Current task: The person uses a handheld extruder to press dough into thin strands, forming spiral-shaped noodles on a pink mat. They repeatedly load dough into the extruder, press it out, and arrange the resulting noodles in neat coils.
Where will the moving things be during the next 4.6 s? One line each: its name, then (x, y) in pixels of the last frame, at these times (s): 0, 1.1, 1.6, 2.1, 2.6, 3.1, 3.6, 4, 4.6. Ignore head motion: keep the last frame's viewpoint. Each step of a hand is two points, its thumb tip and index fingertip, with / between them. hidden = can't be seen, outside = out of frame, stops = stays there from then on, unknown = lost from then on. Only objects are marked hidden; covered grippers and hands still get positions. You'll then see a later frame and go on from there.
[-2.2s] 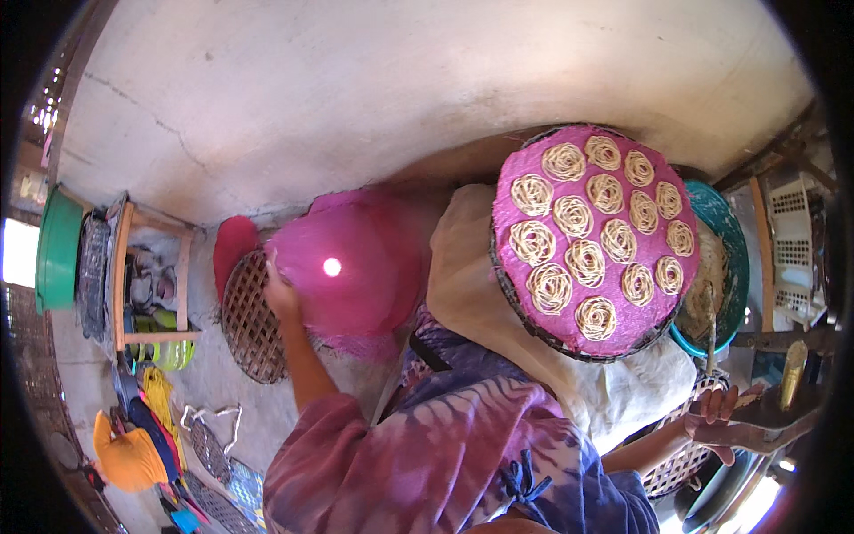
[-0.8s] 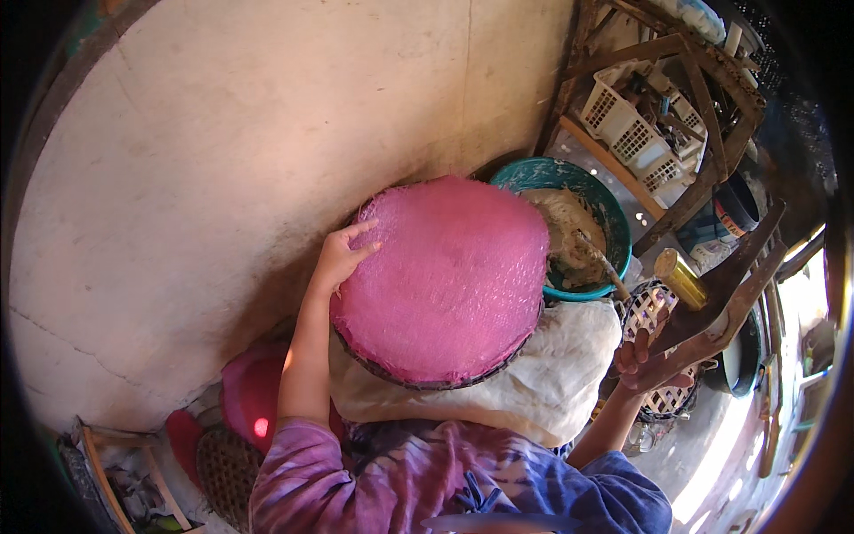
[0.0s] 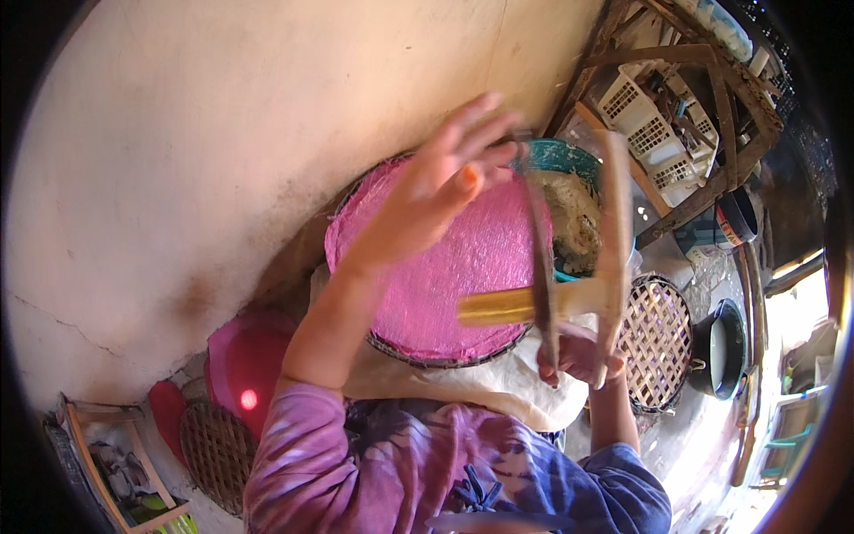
extruder body with dark wooden handles and brass barrel: (539, 296) (450, 302) (477, 301) (460, 297) (501, 282) (510, 288) (526, 290) (506, 275) (538, 252)
pale wooden extruder plunger: (611, 274) (479, 269) (501, 274) (491, 265) (522, 254) (535, 266) (545, 266) (531, 245) (559, 231)
left hand: (458, 157)/(489, 107) (334, 174)/(366, 177) (364, 193)/(382, 200) (321, 167)/(338, 176) (385, 169)/(426, 174) (399, 166)/(437, 177) (414, 176)/(437, 188) (373, 141)/(394, 157) (435, 132)/(469, 145)
right hand: (626, 365)/(544, 328) (533, 293)/(518, 334) (539, 277)/(484, 307) (533, 263)/(496, 274) (569, 266)/(551, 313) (584, 279)/(572, 325) (574, 272)/(526, 291) (542, 276)/(517, 275) (600, 241)/(588, 292)

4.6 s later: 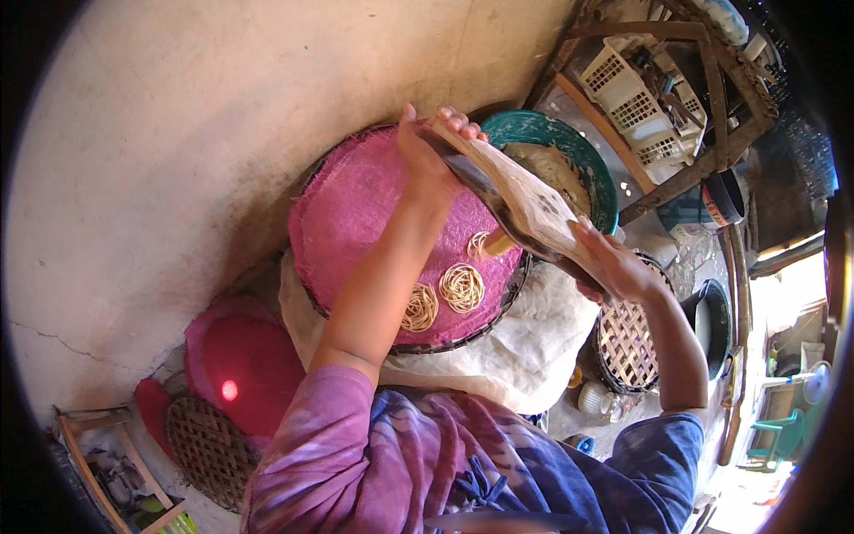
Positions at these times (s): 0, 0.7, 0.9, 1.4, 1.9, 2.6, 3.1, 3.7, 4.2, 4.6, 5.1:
extruder body with dark wooden handles and brass barrel: (514, 230) (519, 239) (516, 240) (514, 191) (523, 188) (525, 195) (508, 174) (445, 299) (542, 229) (505, 125) (560, 51)
pale wooden extruder plunger: (536, 207) (539, 224) (532, 218) (541, 174) (540, 167) (540, 173) (522, 149) (472, 307) (639, 190) (613, 197) (614, 99)
dough-covered spatula: (592, 233) (592, 233) (592, 233) (592, 233) (592, 233) (592, 233) (592, 233) (592, 233) (592, 233) (592, 233) (581, 215)
left hand: (402, 103)/(438, 116) (428, 114)/(444, 137) (415, 118)/(425, 137) (408, 60)/(442, 82) (419, 84)/(444, 93) (436, 83)/(444, 103) (388, 50)/(401, 72) (495, 275)/(531, 277) (546, 272)/(555, 263) (547, 155)/(544, 139) (589, 80)/(591, 49)
right hand: (581, 219)/(568, 272) (589, 214)/(537, 246) (562, 226)/(513, 239) (593, 189)/(557, 229) (574, 177)/(571, 223) (604, 165)/(549, 189) (518, 196)/(513, 173) (546, 252)/(510, 235) (591, 192)/(609, 120) (695, 184)/(690, 179) (589, 233)/(593, 235)

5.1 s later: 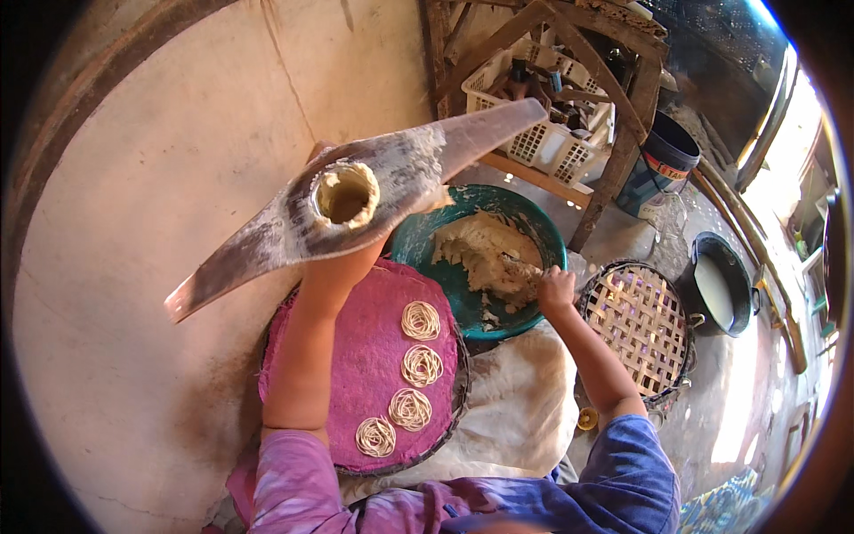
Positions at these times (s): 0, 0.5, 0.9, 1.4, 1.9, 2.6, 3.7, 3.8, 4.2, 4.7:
extruder body with dark wooden handles and brass barrel: (347, 196) (390, 257) (400, 294) (309, 270) (302, 247) (248, 306) (279, 430) (295, 419) (300, 431) (310, 440)
pale wooden extruder plunger: (430, 200) (269, 279) (274, 323) (245, 386) (237, 351) (386, 399) (274, 383) (290, 382) (291, 403) (302, 412)
dough-covered spatula: (527, 268) (521, 259) (442, 301) (354, 300) (380, 284) (533, 278) stops
left hand: (395, 199)/(377, 169) (381, 246)/(372, 234) (398, 289)/(382, 280) (320, 274)/(306, 259) (314, 248)/(302, 236) (267, 315)/(279, 310) (157, 378)/(181, 335) (185, 367)/(199, 352) (195, 385)/(206, 384) (209, 386)/(218, 391)
right hand: (544, 279)/(550, 278) (568, 270)/(555, 273) (512, 318)/(471, 292) (414, 346)/(380, 305) (456, 340)/(434, 314) (414, 351)/(372, 400) (354, 377)/(373, 422) (346, 375)/(374, 415) (331, 409)/(360, 418) (345, 417)/(388, 435)

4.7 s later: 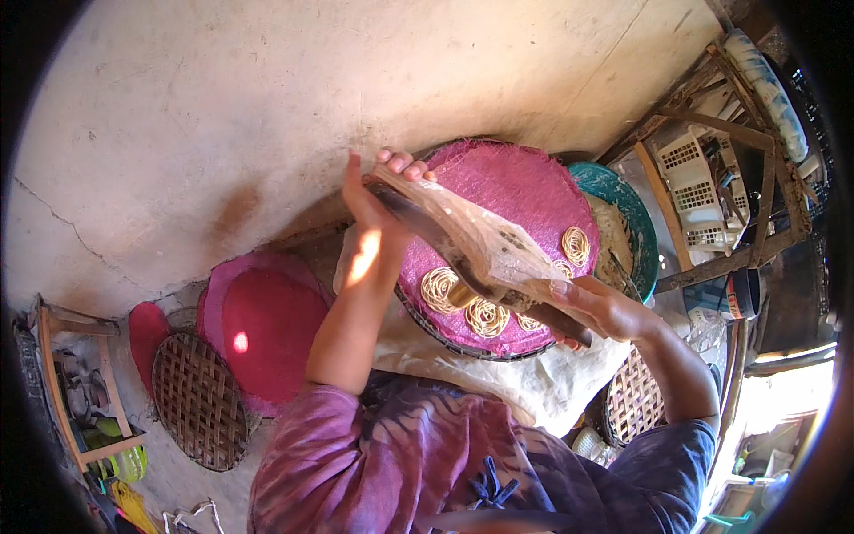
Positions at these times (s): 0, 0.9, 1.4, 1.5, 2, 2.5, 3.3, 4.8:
extruder body with dark wooden handles and brass barrel: (474, 280) (470, 270) (498, 250) (512, 257) (520, 262) (509, 249) (545, 243) (464, 293)
pale wooden extruder plunger: (494, 247) (484, 239) (519, 216) (532, 226) (538, 234) (509, 216) (565, 220) (481, 273)
left hand: (359, 149)/(377, 161) (323, 125)/(333, 150) (383, 119)/(411, 134) (397, 123)/(422, 136) (418, 132)/(434, 155) (384, 127)/(392, 151) (450, 116)/(476, 135) (307, 70)/(315, 139)
right hand: (553, 279)/(542, 320) (533, 224)/(486, 261) (574, 236)/(551, 278) (583, 239)/(563, 286) (587, 256)/(567, 293) (530, 254)/(502, 268) (607, 243)/(591, 286) (596, 247)/(599, 230)

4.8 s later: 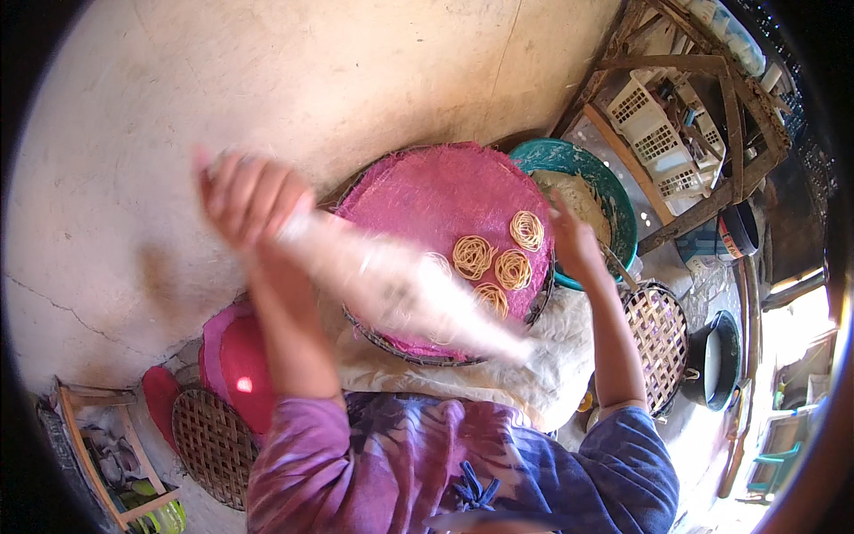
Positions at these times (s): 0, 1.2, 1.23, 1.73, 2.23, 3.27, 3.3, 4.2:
round pink mesh mat: (444, 247) (424, 257) (424, 257) (424, 257) (431, 255) (479, 244) (477, 241) (470, 238)
round woven bamboo tray: (444, 254) (420, 265) (420, 265) (420, 265) (426, 265) (473, 245) (471, 243) (466, 239)
extruder body with dark wooden handles and brass barrel: (380, 310) (265, 358) (263, 359) (254, 354) (258, 355) (290, 335) (292, 335) (286, 307)
pale wooden extruder plunger: (394, 287) (338, 400) (336, 399) (331, 395) (337, 401) (354, 397) (354, 396) (318, 365)
left hand: (198, 151)/(211, 210) (207, 334)/(271, 377) (206, 335)/(269, 378) (201, 332)/(262, 375) (202, 331)/(263, 376) (233, 296)/(289, 351) (238, 292)/(293, 348) (57, 260)/(150, 331)
right hand: (553, 225)/(554, 206) (467, 297)/(466, 287) (466, 296)/(464, 287) (458, 286)/(451, 277) (529, 206)/(516, 202) (577, 282)/(562, 274) (575, 284)/(559, 275) (408, 416)/(399, 405)

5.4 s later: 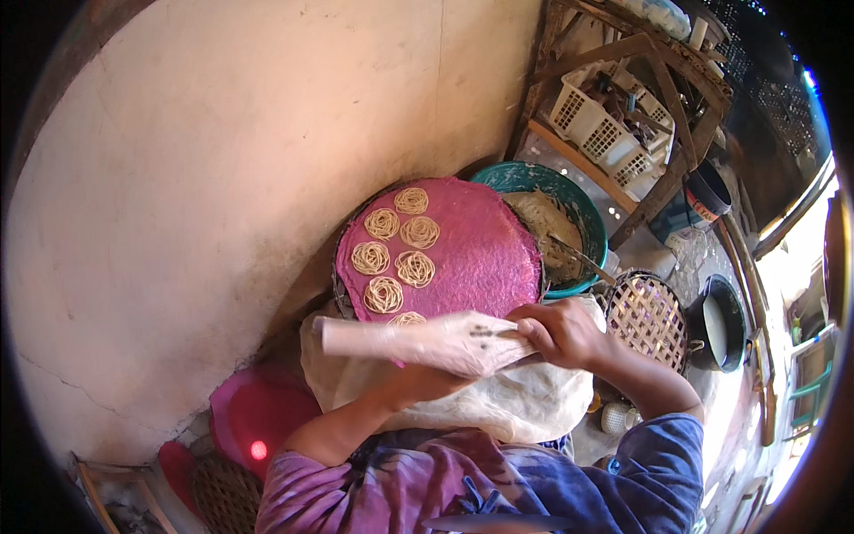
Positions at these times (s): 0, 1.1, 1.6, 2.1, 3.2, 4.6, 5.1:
extruder body with dark wooden handles and brass barrel: (460, 366) (463, 208) (433, 113) (488, 119) (486, 176) (574, 150) (565, 144)
pale wooden extruder plunger: (460, 343) (576, 214) (506, 149) (542, 151) hidden (470, 162) (464, 175)
dough-covered spatula: (583, 260) hidden (565, 246) (609, 170) hidden (687, 156) (618, 172)
left hand: (506, 370)/(532, 346) (478, 222)/(484, 192) (462, 111)/(463, 108) (520, 124)/(513, 113) (483, 179)/(495, 131) (590, 158)/(582, 142) (576, 143)/(570, 131)
right hand: (521, 328)/(515, 322) (647, 194)/(638, 199) (575, 260)/(578, 261) (600, 227)/(602, 208) (552, 245)/(551, 245) (684, 202)/(684, 170) (617, 215)/(613, 201)

